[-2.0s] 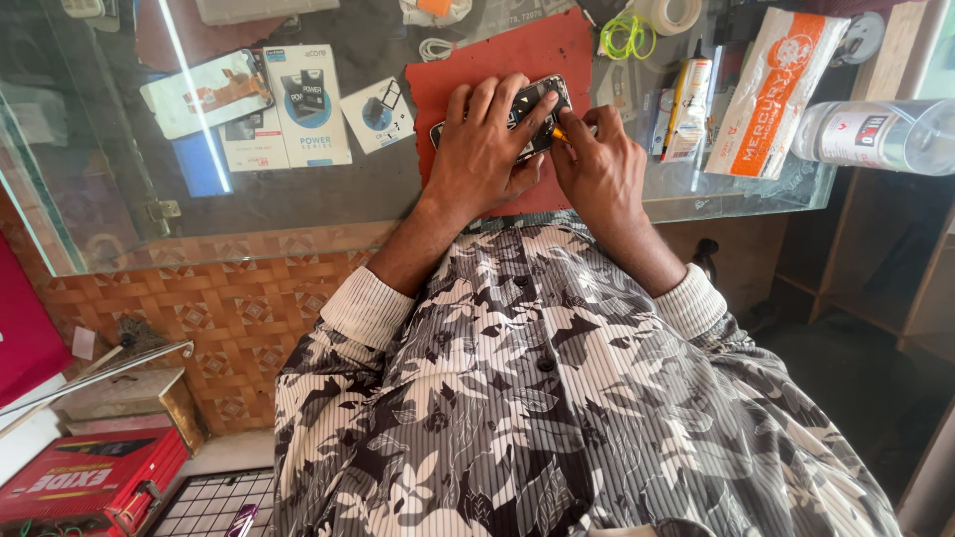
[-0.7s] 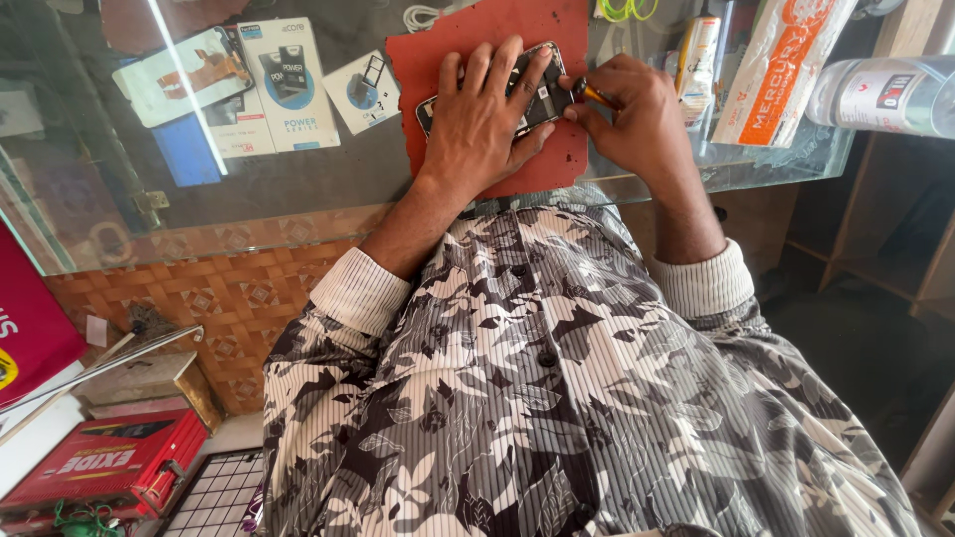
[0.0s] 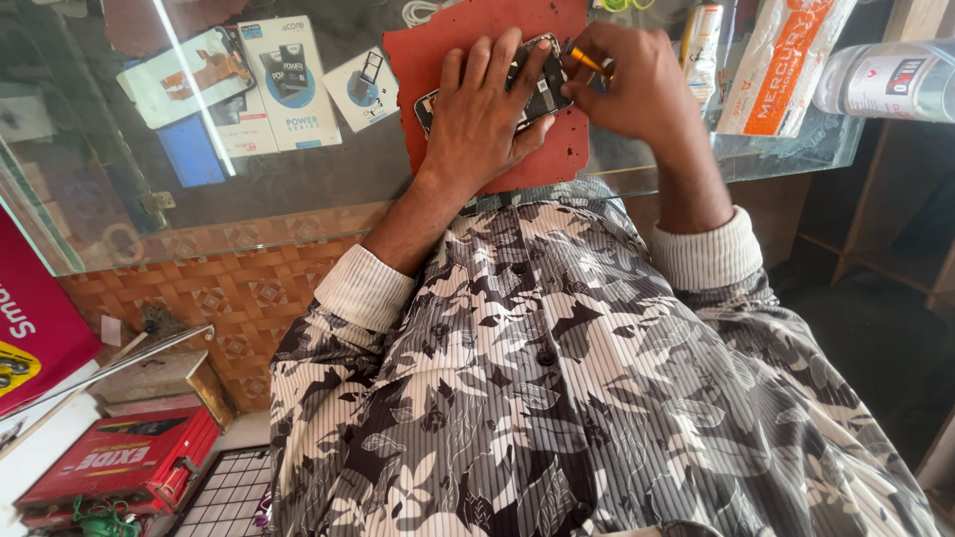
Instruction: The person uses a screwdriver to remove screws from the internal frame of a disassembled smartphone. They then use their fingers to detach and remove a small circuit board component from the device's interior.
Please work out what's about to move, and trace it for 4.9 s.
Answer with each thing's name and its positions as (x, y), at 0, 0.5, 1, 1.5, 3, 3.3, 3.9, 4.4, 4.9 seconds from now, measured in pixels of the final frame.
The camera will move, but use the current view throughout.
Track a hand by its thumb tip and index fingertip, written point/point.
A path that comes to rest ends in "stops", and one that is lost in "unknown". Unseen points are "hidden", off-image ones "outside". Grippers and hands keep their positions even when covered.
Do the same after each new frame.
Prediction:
orange precision screwdriver: (588, 61) (597, 57) (589, 44) (581, 32) hidden hidden (591, 68) (642, 85) (607, 114)
left hand: (548, 120)/(540, 41) (540, 125)/(548, 52) (536, 130)/(550, 75) (537, 129)/(548, 75) (534, 127)/(545, 86) (544, 131)/(554, 53) (544, 121)/(559, 49) (366, 97)/(360, 87) (370, 92)/(359, 97)
right hand: (570, 88)/(577, 59) (571, 74)/(579, 64) (566, 65)/(567, 69) (561, 62)/(567, 72) (595, 41)/(585, 39) (624, 29)/(612, 28) (590, 84)/(578, 73) (627, 88)/(671, 63) (594, 118)/(631, 103)

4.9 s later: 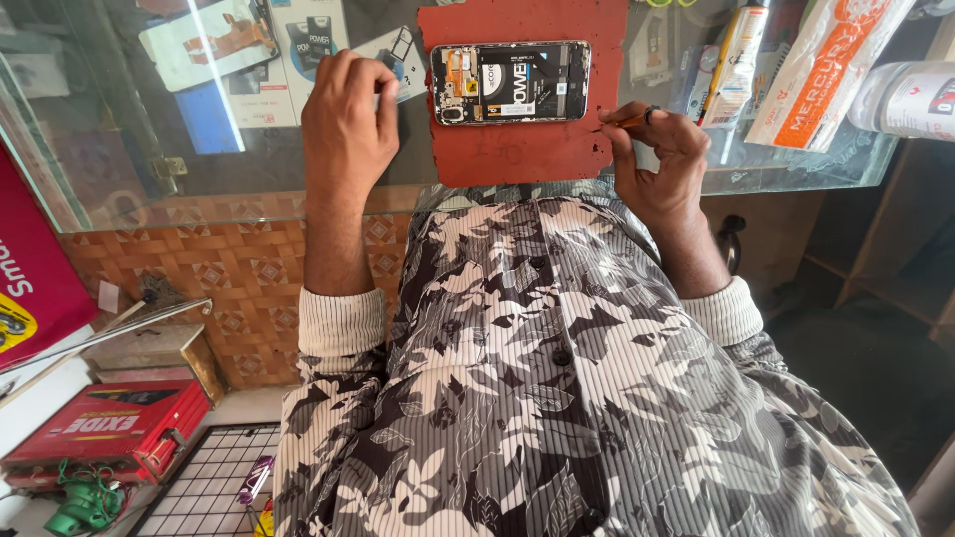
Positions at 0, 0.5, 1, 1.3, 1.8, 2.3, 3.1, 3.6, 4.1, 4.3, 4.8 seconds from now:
orange precision screwdriver: (630, 122) (623, 124) (654, 158) (628, 171) (613, 175) (627, 147) (628, 132) (609, 81) (605, 80) (613, 82) (601, 85)
left hand: (390, 81)/(379, 85) (373, 79)/(364, 77) (540, 149)/(505, 120) (551, 162)/(508, 130) (550, 167)/(510, 138) (575, 137)/(541, 108) (581, 121)/(544, 77) (555, 105)/(568, 46) (561, 105)/(561, 49) (576, 110)/(564, 54) (581, 116)/(571, 81)
right hand: (615, 125)/(656, 113) (613, 130)/(653, 110) (622, 161)/(714, 166) (598, 174)/(676, 183) (593, 182)/(662, 189) (606, 150)/(672, 157) (610, 129)/(663, 134) (611, 88)/(643, 66) (592, 90)/(632, 68) (594, 86)/(638, 63) (590, 88)/(622, 77)

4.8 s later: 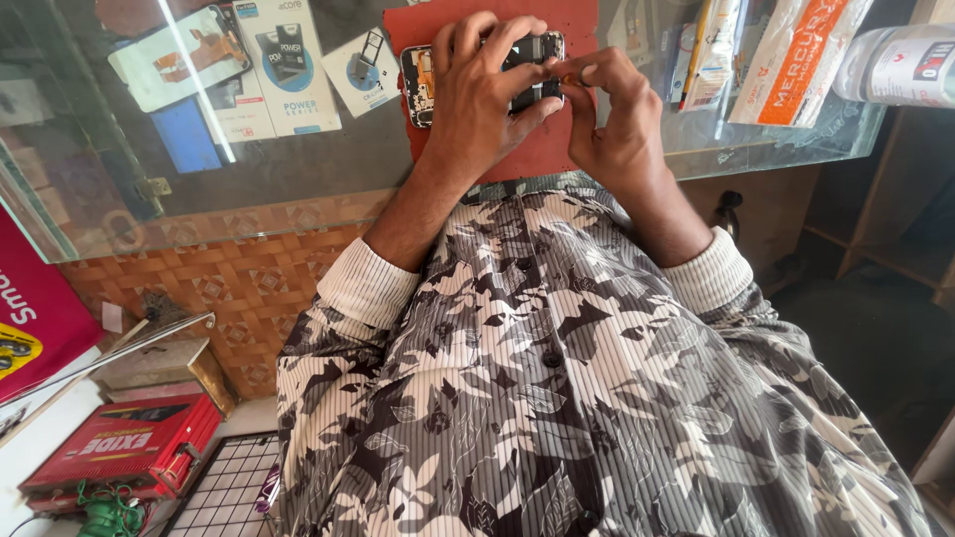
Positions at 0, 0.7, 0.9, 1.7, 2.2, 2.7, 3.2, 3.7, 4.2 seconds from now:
orange precision screwdriver: (575, 78) (614, 66) (647, 60) (596, 141) (572, 180) (577, 146) (589, 104) stops
left hand: (560, 109)/(547, 74) (434, 74)/(435, 54) (362, 73)/(358, 68) (449, 144)/(431, 135) (515, 170)/(479, 150) (540, 134)/(516, 105) (537, 118)/(548, 77) (541, 123)/(545, 91) (525, 161)/(529, 153)
right hand: (564, 81)/(594, 69) (583, 73)/(649, 58) (612, 69)/(688, 51) (574, 146)/(656, 136) (547, 185)/(624, 175) (566, 140)/(590, 140) (589, 109)/(615, 99) (584, 110)/(608, 101) (565, 107)/(617, 95)

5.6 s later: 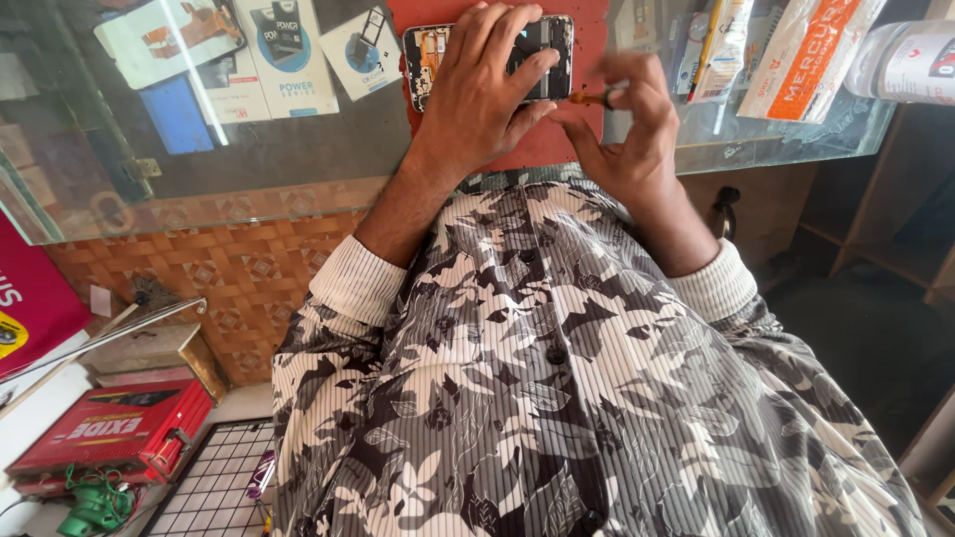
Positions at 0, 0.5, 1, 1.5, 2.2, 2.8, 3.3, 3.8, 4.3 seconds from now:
orange precision screwdriver: (592, 98) (594, 97) (601, 94) (644, 71) (619, 83) (622, 101) (623, 75) (611, 69) (611, 67)
opened smartphone with exposed battery: (488, 64) (489, 65) (489, 65) (492, 67) (502, 88) (499, 92) (519, 73) stops
left hand: (550, 110)/(549, 53) (550, 103)/(564, 37) (548, 104)/(560, 24) (561, 108)/(566, 23) (583, 113)/(573, 27) (574, 73)/(565, 55) outside (380, 73)/(375, 72) (397, 84)/(386, 81)
right hand: (569, 107)/(621, 94) (576, 95)/(620, 89) (569, 97)/(628, 90) (615, 79)/(684, 63) (576, 90)/(593, 81) (572, 97)/(597, 101) (591, 69)/(606, 79) (586, 69)/(610, 77) (582, 71)/(612, 81)

